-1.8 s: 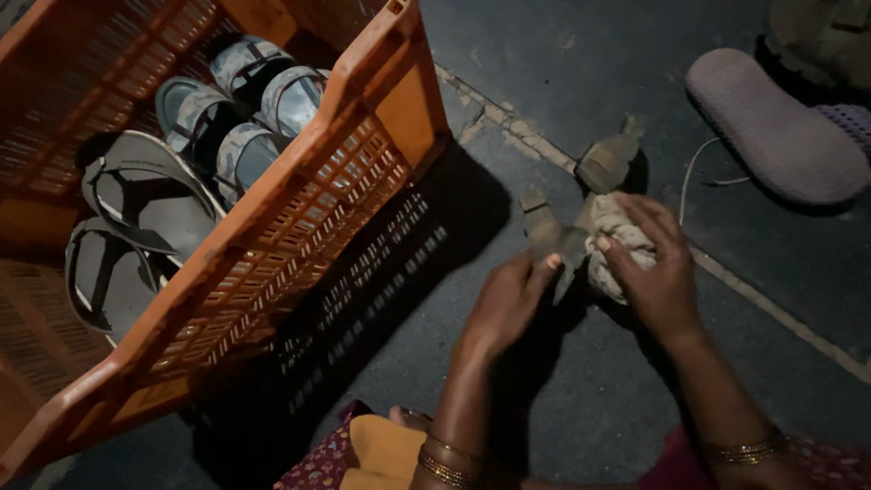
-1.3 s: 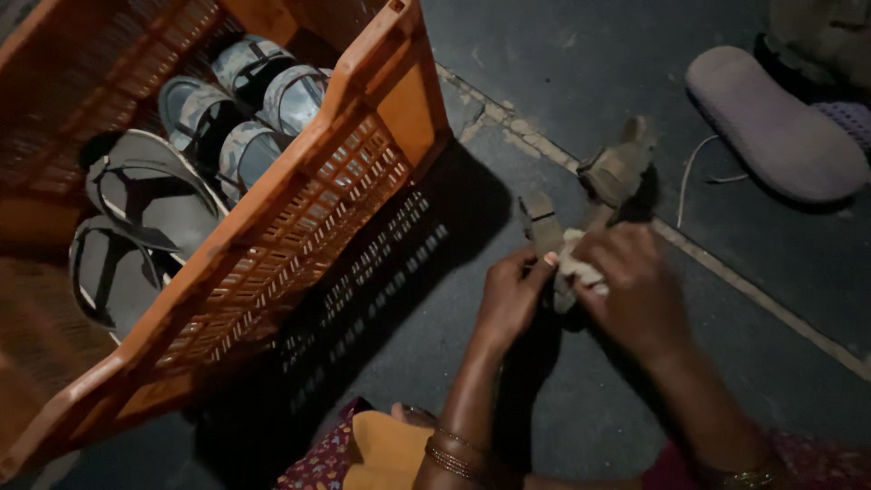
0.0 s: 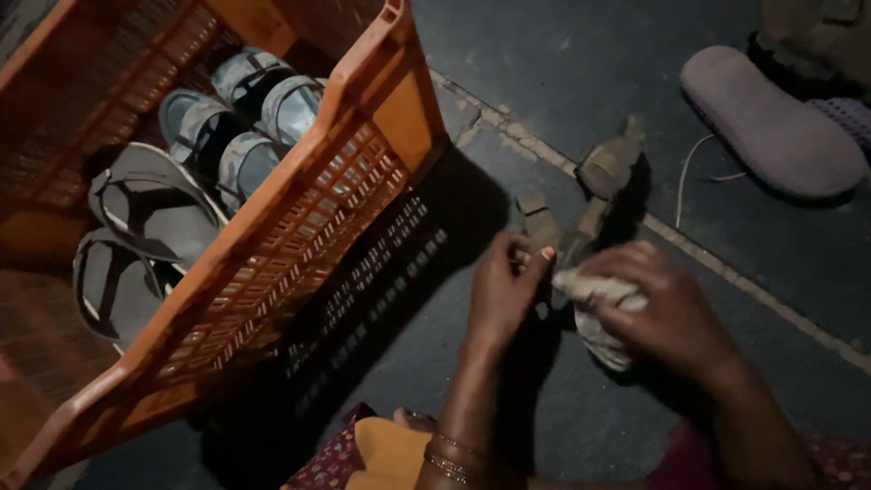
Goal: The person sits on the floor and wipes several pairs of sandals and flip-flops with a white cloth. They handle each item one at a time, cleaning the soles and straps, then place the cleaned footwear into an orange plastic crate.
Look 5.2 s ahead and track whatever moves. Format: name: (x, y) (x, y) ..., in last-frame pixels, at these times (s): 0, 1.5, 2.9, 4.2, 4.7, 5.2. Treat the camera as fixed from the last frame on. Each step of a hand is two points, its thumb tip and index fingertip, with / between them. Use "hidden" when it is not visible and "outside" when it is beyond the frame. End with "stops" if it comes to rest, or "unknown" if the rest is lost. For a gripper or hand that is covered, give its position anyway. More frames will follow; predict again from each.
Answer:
olive-brown strap sandal: (585, 220) (581, 206) (580, 207) (579, 196) (580, 202) (586, 200)
white cloth: (602, 305) (616, 203) (614, 214) (566, 262) (588, 254) (550, 289)
left hand: (550, 250)/(531, 250) (574, 276)/(562, 229) (570, 291)/(521, 225) (525, 244)/(519, 218) (524, 245)/(522, 219) (516, 259)/(527, 226)
right hand: (593, 302)/(587, 273) (604, 216)/(618, 162) (602, 226)/(610, 179) (565, 282)/(556, 264) (593, 255)/(584, 225) (554, 297)/(531, 276)

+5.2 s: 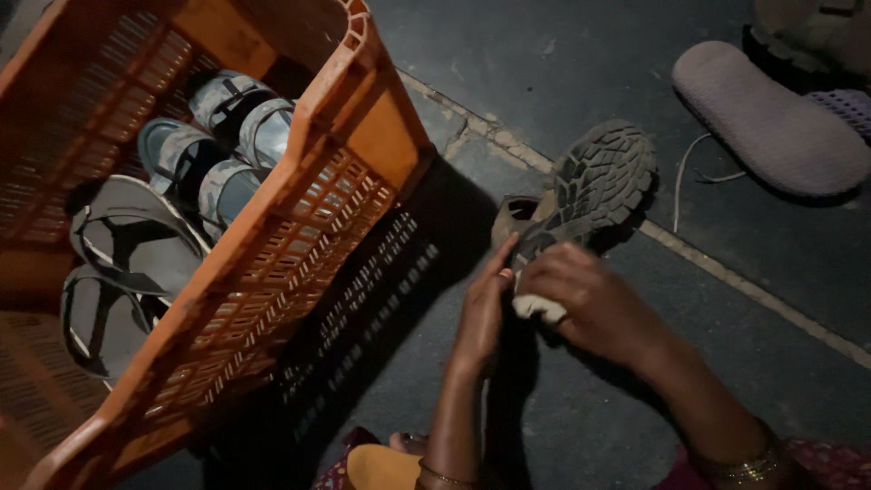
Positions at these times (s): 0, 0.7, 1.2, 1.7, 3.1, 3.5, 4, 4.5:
olive-brown strap sandal: (572, 211) (569, 212) (568, 215) (561, 211) (573, 241) (568, 240) (564, 243) (576, 244)
white cloth: (539, 305) (585, 250) (545, 269) (561, 323) (709, 191) (643, 206) (596, 223) (679, 192)
left hand: (502, 275)/(514, 240) (512, 262)/(515, 233) (508, 262)/(510, 233) (489, 257)/(498, 234) (531, 285)/(519, 242) (540, 308)/(507, 243) (537, 299)/(510, 236) (537, 302)/(517, 238)
right hand: (544, 313)/(519, 293) (591, 234)/(590, 195) (556, 303)/(527, 261) (570, 332)/(537, 306) (707, 197)/(734, 166) (633, 225)/(645, 192) (594, 245)/(594, 210) (669, 209)/(683, 176)

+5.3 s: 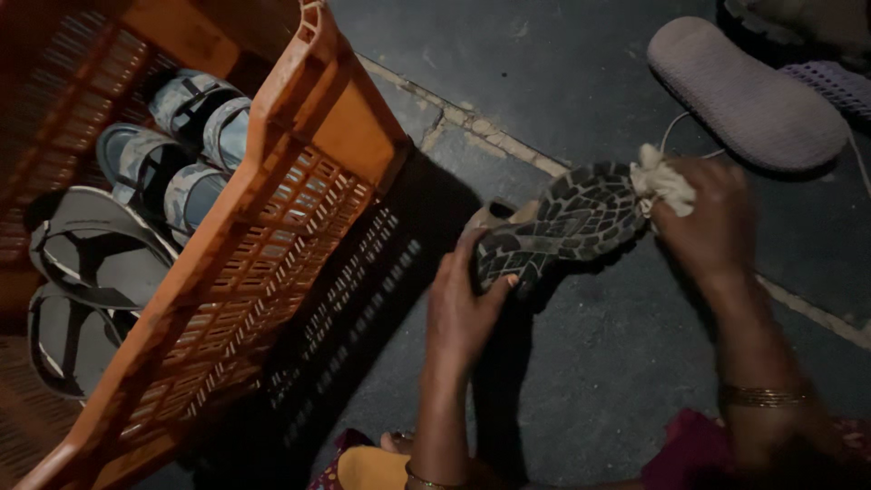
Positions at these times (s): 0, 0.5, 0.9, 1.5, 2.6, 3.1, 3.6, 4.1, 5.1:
olive-brown strap sandal: (555, 229) (546, 228) (548, 221) (547, 228) (560, 208) (561, 206) (548, 203) (547, 201) (519, 185)
white cloth: (661, 182) (628, 208) (546, 272) (574, 236) (599, 214) (540, 260) (511, 267) (586, 258) (603, 237)
left hand: (515, 282)/(483, 229) (511, 273)/(475, 233) (506, 275)/(479, 236) (474, 258)/(484, 235) (492, 260)/(478, 239) (507, 285)/(493, 238) (497, 283)/(486, 246) (497, 284)/(485, 245) (489, 270)/(481, 221)
right hand: (658, 201)/(669, 169) (617, 225)/(632, 192) (547, 284)/(547, 251) (570, 266)/(574, 224) (591, 222)/(590, 182) (526, 286)/(538, 239) (519, 295)/(502, 268) (585, 277)/(570, 250) (601, 255)/(599, 228)

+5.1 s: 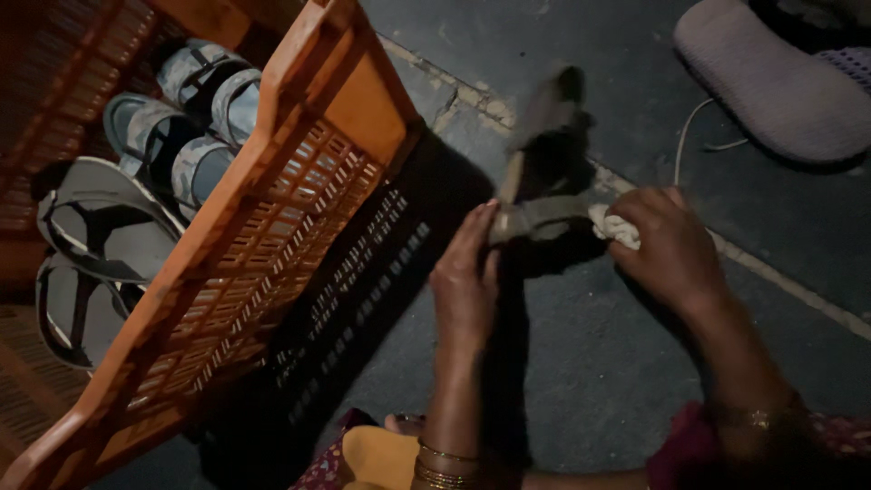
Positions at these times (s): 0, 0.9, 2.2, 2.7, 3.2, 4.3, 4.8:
olive-brown strap sandal: (533, 170) (528, 170) (567, 212) (580, 220) (578, 223) (578, 214) (579, 201)
white cloth: (615, 227) (585, 241) (593, 200) (673, 188) (615, 206) (667, 192) (685, 192)
left hand: (499, 255)/(493, 206) (493, 255)/(492, 205) (514, 286)/(527, 224) (513, 284)/(537, 230) (513, 280)/(539, 228) (514, 280)/(533, 223) (518, 271)/(527, 212)
right hand: (613, 245)/(612, 217) (574, 251)/(575, 211) (594, 222)/(584, 192) (668, 192)/(670, 178) (615, 216)/(618, 197) (664, 198)/(664, 186) (679, 190)/(686, 175)

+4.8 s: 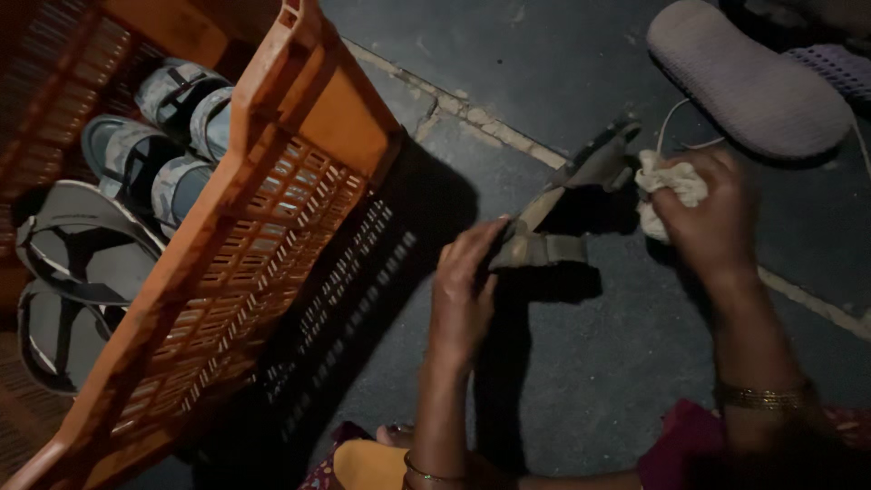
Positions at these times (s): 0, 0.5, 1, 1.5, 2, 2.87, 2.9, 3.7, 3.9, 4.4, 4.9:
olive-brown strap sandal: (561, 203) (562, 222) (572, 226) (561, 228) (567, 221) (558, 228) (555, 228) (561, 245) stops
white cloth: (668, 189) (640, 188) (686, 178) (662, 182) (688, 170) (665, 187) (665, 187) (661, 233) (644, 198) (648, 259) (625, 198)
left hand: (503, 275)/(509, 216) (500, 283)/(513, 228) (501, 287)/(517, 232) (496, 284)/(512, 236) (496, 284)/(512, 229) (502, 264)/(491, 239) (498, 264)/(486, 240) (541, 308)/(530, 224) (554, 321)/(534, 222) (550, 296)/(521, 212) (552, 304)/(523, 215)
right hand: (662, 187)/(668, 172) (643, 195)/(636, 169) (686, 166)/(682, 151) (663, 182)/(656, 166) (688, 170)/(687, 147) (665, 177)/(668, 157) (667, 175)/(671, 155) (661, 224)/(654, 205) (642, 202)/(649, 154) (632, 254)/(624, 231) (627, 192)/(629, 167)

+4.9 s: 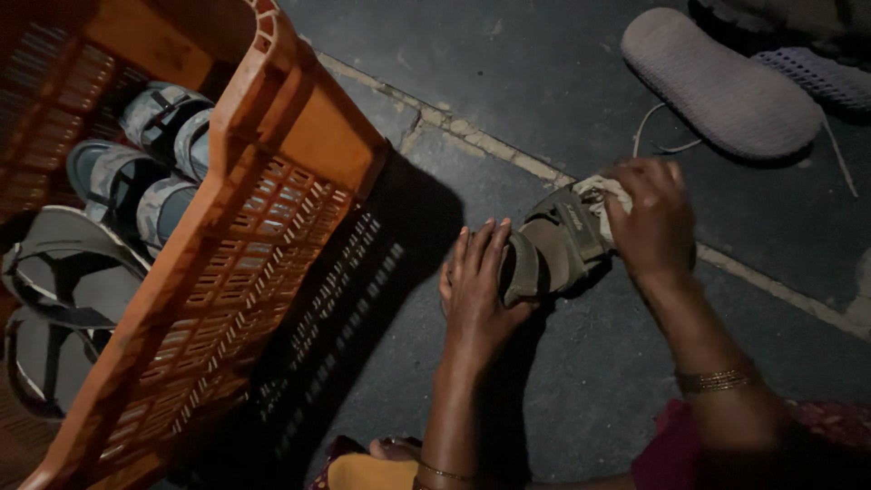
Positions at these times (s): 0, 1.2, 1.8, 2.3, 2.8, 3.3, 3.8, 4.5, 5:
white cloth: (604, 204) (614, 229) (665, 232) (584, 210) (596, 234) (595, 221) (593, 217) (594, 235) (596, 255)
left hand: (539, 310)/(506, 224) (539, 307)/(502, 223) (526, 271)/(476, 224) (504, 255)/(491, 257) (510, 266)/(479, 234) (510, 266)/(482, 232) (513, 269)/(488, 232) (522, 262)/(485, 227) (503, 255)/(486, 252)
right hand: (606, 198)/(607, 174) (607, 226)/(597, 208) (658, 224)/(650, 200) (585, 213)/(570, 186) (596, 238)/(585, 215) (598, 224)/(587, 207) (604, 222)/(588, 207) (595, 233)/(587, 209) (587, 247)/(578, 227)

